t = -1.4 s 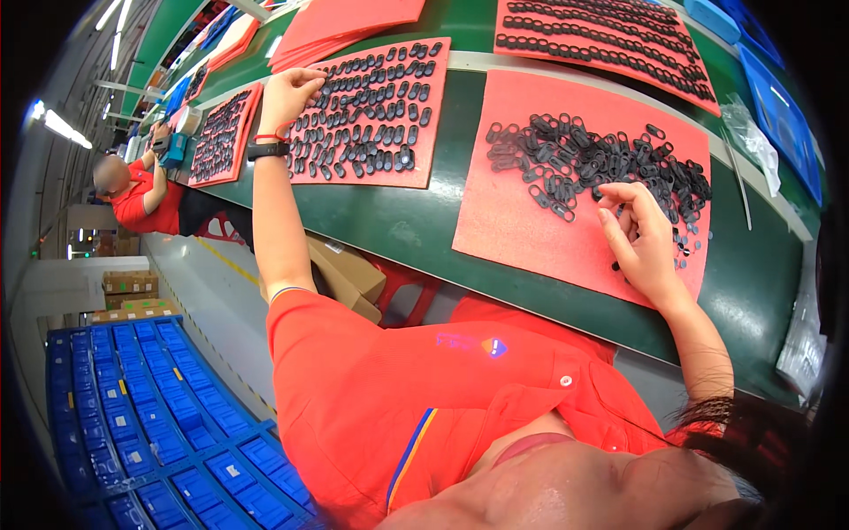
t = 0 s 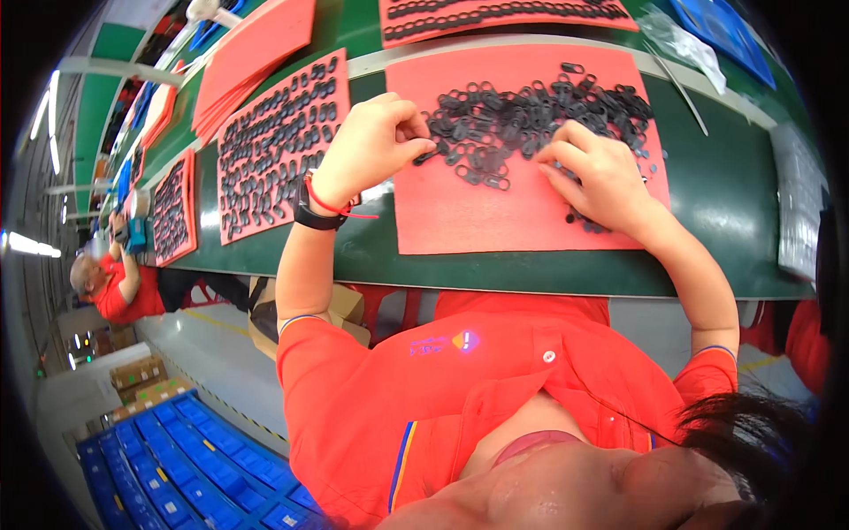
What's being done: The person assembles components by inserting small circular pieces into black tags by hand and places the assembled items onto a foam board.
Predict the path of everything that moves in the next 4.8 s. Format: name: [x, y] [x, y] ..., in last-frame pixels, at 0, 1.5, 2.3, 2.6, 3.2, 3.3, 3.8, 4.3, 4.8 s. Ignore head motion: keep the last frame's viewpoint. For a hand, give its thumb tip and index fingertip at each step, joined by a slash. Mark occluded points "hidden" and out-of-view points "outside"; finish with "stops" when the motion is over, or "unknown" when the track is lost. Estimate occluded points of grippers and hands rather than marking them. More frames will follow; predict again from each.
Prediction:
black oval tag: [423, 156] [422, 157] [536, 115] [538, 106] [546, 119] [545, 118] [546, 124] [549, 127] [551, 138]
left hand: [427, 145]/[418, 134] [431, 146]/[420, 137] [533, 117]/[537, 109] [528, 100]/[529, 97] [540, 117]/[540, 114] [537, 116]/[538, 111] [536, 120]/[542, 110] [543, 129]/[550, 121] [545, 136]/[551, 132]
right hand: [553, 168]/[553, 160] [576, 133]/[563, 127] [573, 126]/[564, 117] [572, 132]/[570, 131] [576, 145]/[580, 147] [574, 148]/[578, 150] [565, 140]/[563, 134] [569, 131]/[575, 131] [567, 139]/[579, 141]

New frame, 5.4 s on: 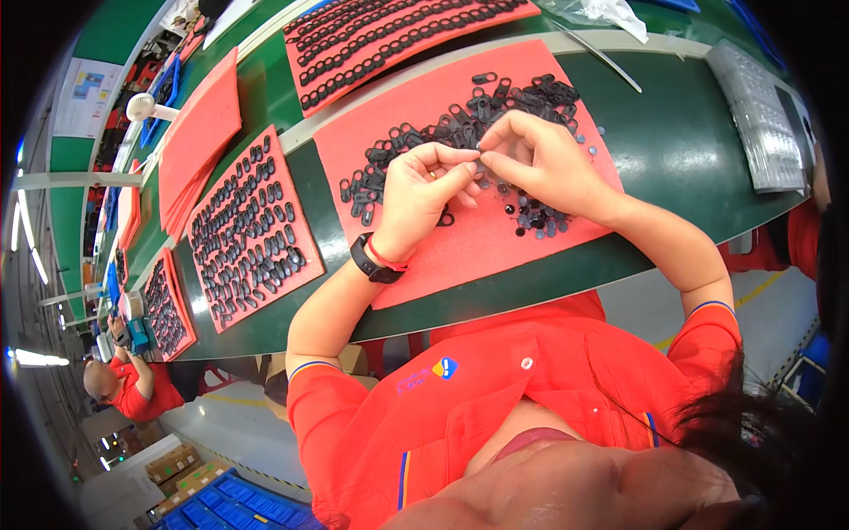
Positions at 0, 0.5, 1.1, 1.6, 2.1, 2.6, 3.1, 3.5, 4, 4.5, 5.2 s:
black oval tag: [478, 160] [487, 159] hidden hidden hidden [485, 162] [483, 173] [484, 166] [462, 171] [215, 223] hidden
left hand: [472, 165]/[476, 156] [480, 163]/[484, 157] [492, 169]/[494, 166] [495, 173]/[495, 170] [494, 171]/[494, 168] [481, 165]/[483, 157] [479, 172]/[481, 168] [478, 168]/[481, 162] [446, 166]/[453, 156] [215, 224]/[217, 215] [237, 232]/[234, 229]
right hand: [494, 155]/[497, 144] [496, 159]/[498, 155] [510, 154]/[517, 152] [508, 156]/[520, 156] [508, 158]/[515, 161] [495, 159]/[499, 163] [489, 175]/[496, 175] [489, 167]/[496, 171] [479, 170]/[487, 169] [690, 490]/[705, 492] [715, 491]/[730, 488]

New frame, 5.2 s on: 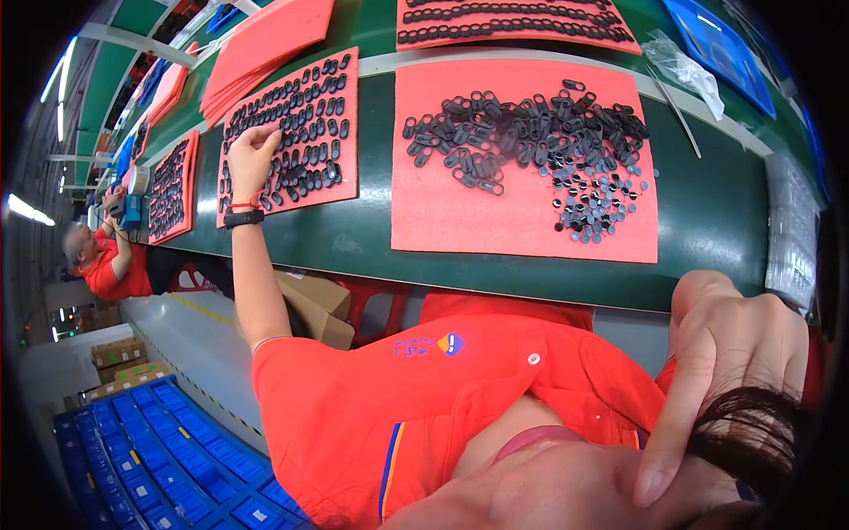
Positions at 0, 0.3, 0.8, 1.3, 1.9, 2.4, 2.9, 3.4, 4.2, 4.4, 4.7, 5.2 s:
black oval tag: hidden hidden [424, 132] [502, 144] [509, 133] [523, 101] [515, 92] [516, 101] [520, 104] [521, 105] stops
small dark round disc: hidden hidden hidden hidden hidden hidden [545, 93] [525, 96] [526, 98] stops
left hand: [275, 137]/[272, 134] [352, 118]/[348, 113] [425, 131]/[418, 125] [498, 147]/[504, 135] [506, 135]/[510, 127] [519, 106]/[525, 96] [507, 93]/[516, 84] [509, 99]/[520, 92] [511, 105]/[520, 98] unknown
right hand: [743, 448]/[744, 463] [741, 459]/[740, 468] [612, 195]/[620, 193] [543, 173]/[542, 167] unknown

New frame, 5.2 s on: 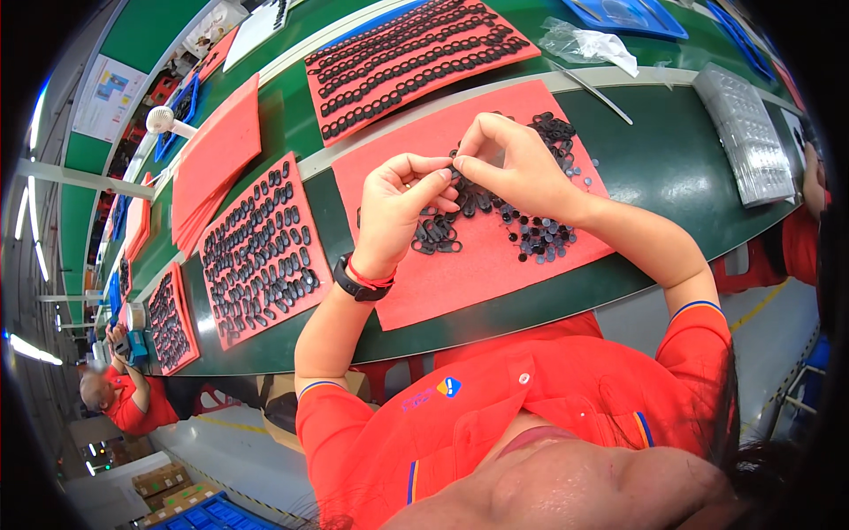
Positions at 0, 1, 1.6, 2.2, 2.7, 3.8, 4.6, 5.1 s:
black oval tag: [452, 168] [460, 183] [463, 200] [462, 202] [463, 207] [471, 198] [239, 246] hidden
left hand: [447, 171]/[450, 163] [453, 185]/[459, 175] [456, 205]/[461, 194] [454, 207]/[459, 199] [457, 209]/[459, 202] [461, 201]/[463, 199] [232, 244]/[234, 239] [247, 262]/[248, 258]
right hand: [463, 160]/[473, 155] [470, 186]/[476, 186] [469, 203]/[478, 202] [467, 206]/[476, 205] [469, 208]/[478, 208] [472, 197]/[481, 198] [698, 385]/[684, 334] [697, 396]/[701, 337]

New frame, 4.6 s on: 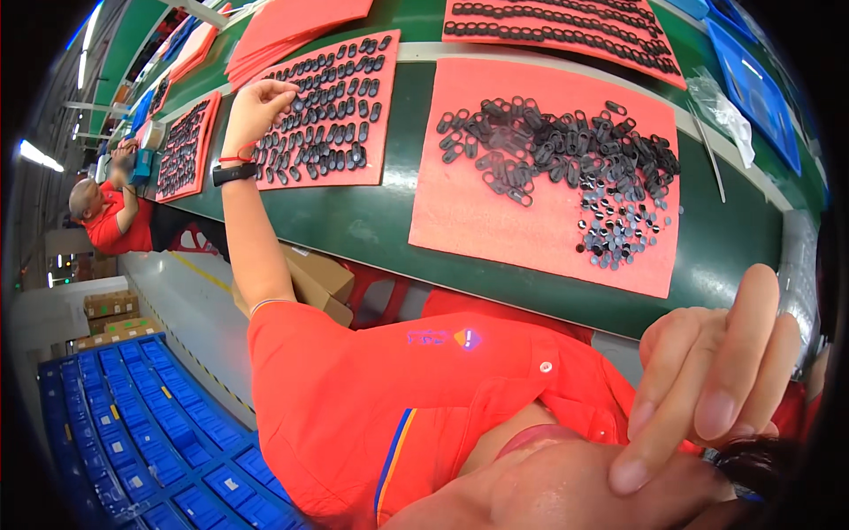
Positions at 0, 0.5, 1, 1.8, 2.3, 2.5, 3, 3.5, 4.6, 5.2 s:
black oval tag: hidden hidden hidden [461, 147] [589, 166] [583, 165] [586, 172] [580, 153] [596, 165] [594, 170]
left hand: [289, 91]/[293, 87] [297, 114]/[298, 112] [312, 108]/[309, 106] [454, 153]/[443, 142] [582, 170]/[578, 162] [581, 168]/[575, 162] [580, 172]/[581, 164] [576, 157]/[580, 146] [587, 164]/[591, 164] [584, 172]/[587, 168]
right hand: [729, 464]/[743, 415] [699, 473]/[730, 425] [696, 486]/[727, 446] [594, 204]/[596, 195] [595, 213]/[598, 204] [600, 196]/[603, 192] [600, 182]/[603, 181] [611, 167]/[605, 156] [608, 170]/[608, 167] [602, 174]/[607, 174]

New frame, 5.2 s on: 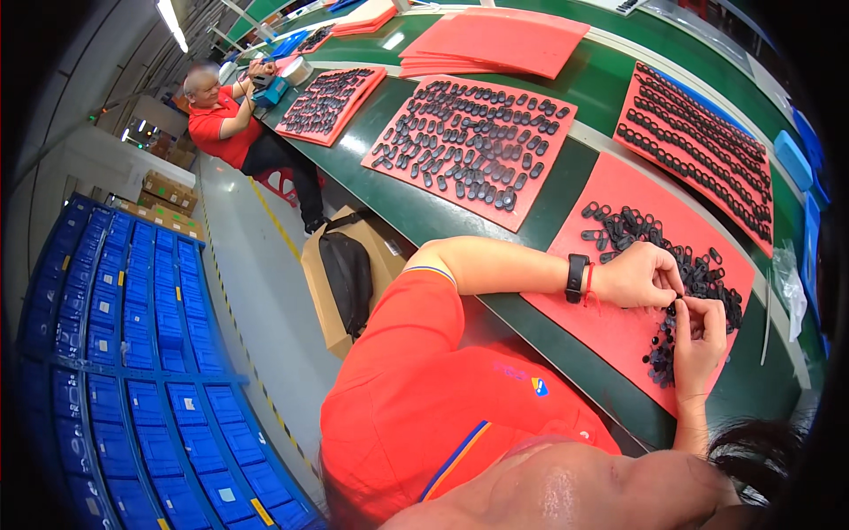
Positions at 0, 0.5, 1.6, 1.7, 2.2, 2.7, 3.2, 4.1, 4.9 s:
black oval tag: [679, 297] [680, 296] [677, 290] [678, 295] [673, 287] [670, 292] [668, 292] [661, 301] [657, 304]
right hand: [683, 303]/[688, 305] [683, 303]/[687, 306] [686, 301]/[689, 307] [686, 303]/[689, 309] [682, 297]/[684, 302] [680, 298]/[683, 305] [683, 296]/[686, 303] [665, 305]/[665, 309] [660, 309]/[662, 313]

